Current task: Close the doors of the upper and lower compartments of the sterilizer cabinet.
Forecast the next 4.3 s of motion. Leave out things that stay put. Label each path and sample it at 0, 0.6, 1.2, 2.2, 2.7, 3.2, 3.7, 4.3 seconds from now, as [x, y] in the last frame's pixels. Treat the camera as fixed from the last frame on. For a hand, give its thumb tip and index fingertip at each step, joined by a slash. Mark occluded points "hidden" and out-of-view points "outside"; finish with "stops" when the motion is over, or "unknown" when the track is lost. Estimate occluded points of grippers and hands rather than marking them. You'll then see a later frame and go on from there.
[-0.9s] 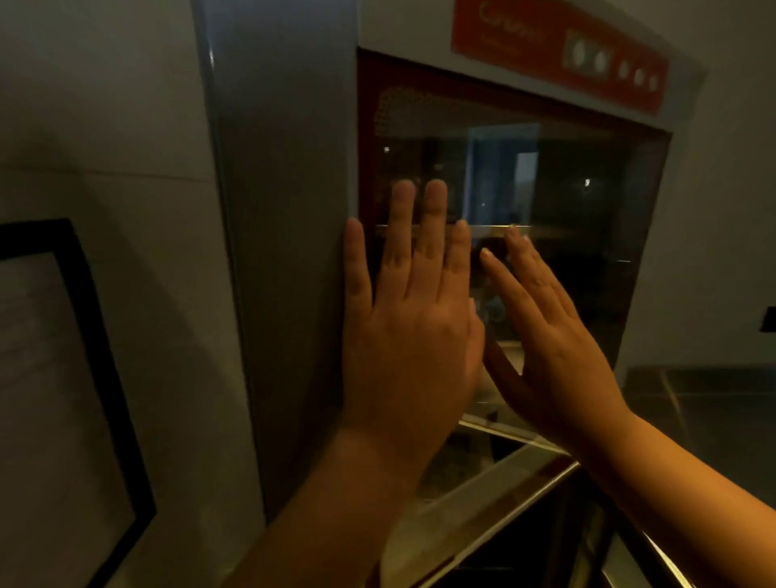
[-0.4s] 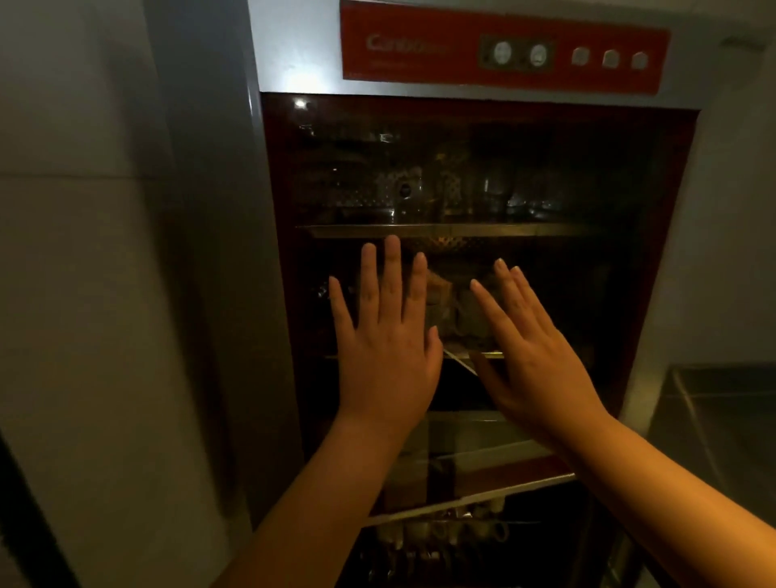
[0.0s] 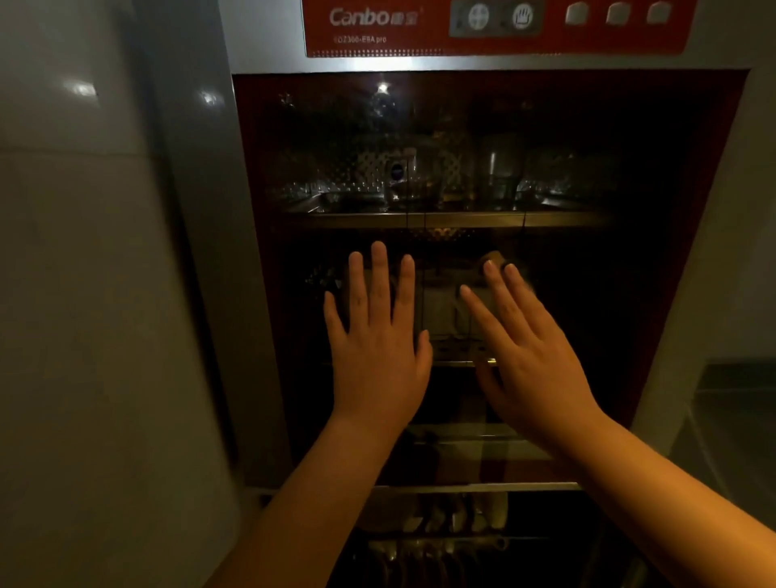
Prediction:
red-trimmed glass cabinet door with control panel: [461, 255] [482, 353] stops
left hand: [426, 327]/[397, 255] [481, 389]/[448, 319] outside outside outside outside outside/[417, 550] [412, 556]/[397, 494]
right hand: [477, 355]/[470, 288] [540, 444]/[533, 362] outside outside outside outside outside/[437, 565] [443, 574]/[424, 507]

